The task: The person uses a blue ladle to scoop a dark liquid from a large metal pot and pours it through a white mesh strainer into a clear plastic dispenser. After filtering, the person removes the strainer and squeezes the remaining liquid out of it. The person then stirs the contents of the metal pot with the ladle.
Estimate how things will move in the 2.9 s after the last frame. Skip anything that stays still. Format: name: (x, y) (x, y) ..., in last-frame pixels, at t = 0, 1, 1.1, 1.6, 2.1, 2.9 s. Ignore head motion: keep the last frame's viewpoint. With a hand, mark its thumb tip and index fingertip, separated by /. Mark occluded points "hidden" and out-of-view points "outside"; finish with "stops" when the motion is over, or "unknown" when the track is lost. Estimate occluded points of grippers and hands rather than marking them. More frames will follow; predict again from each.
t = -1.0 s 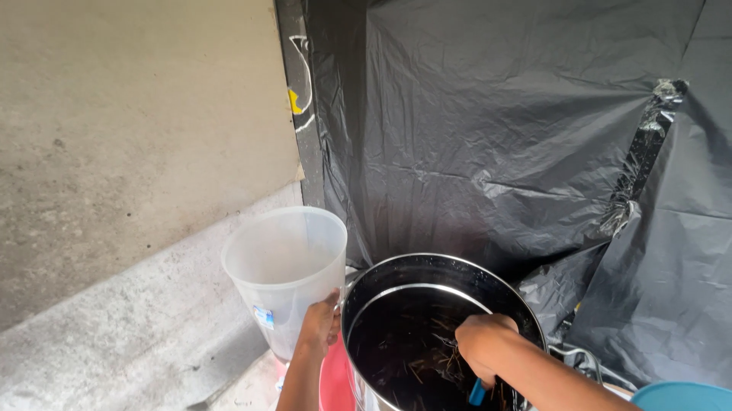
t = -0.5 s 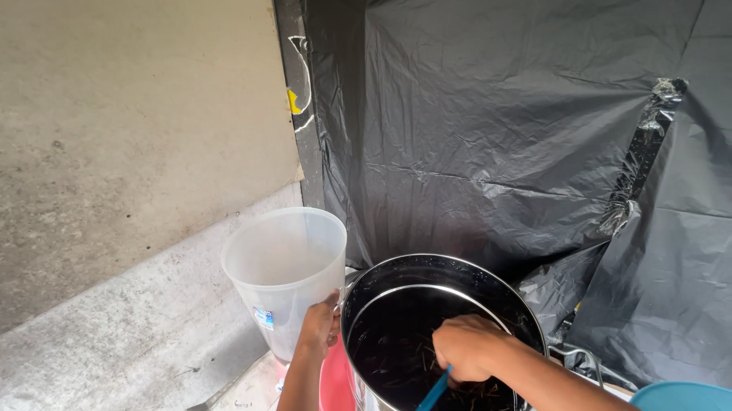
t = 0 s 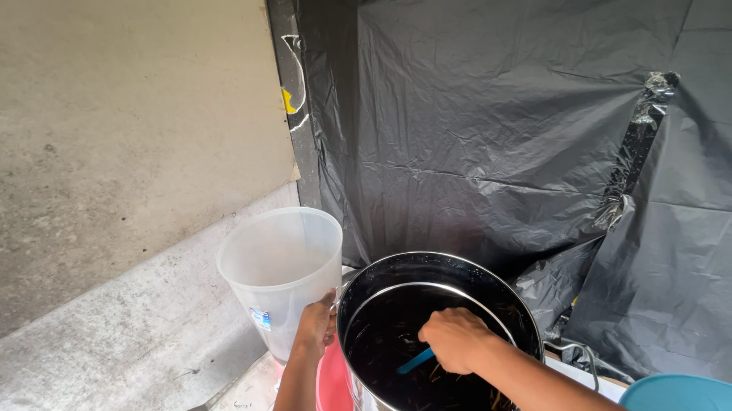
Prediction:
blue plastic ladle: (416, 361) (467, 394) (462, 406) (420, 386) (424, 346) (478, 370)
right hand: (453, 342)/(425, 344) (478, 377)/(474, 362) (471, 386)/(472, 368) (438, 373)/(451, 369) (444, 341)/(463, 341) (497, 343)/(489, 342)

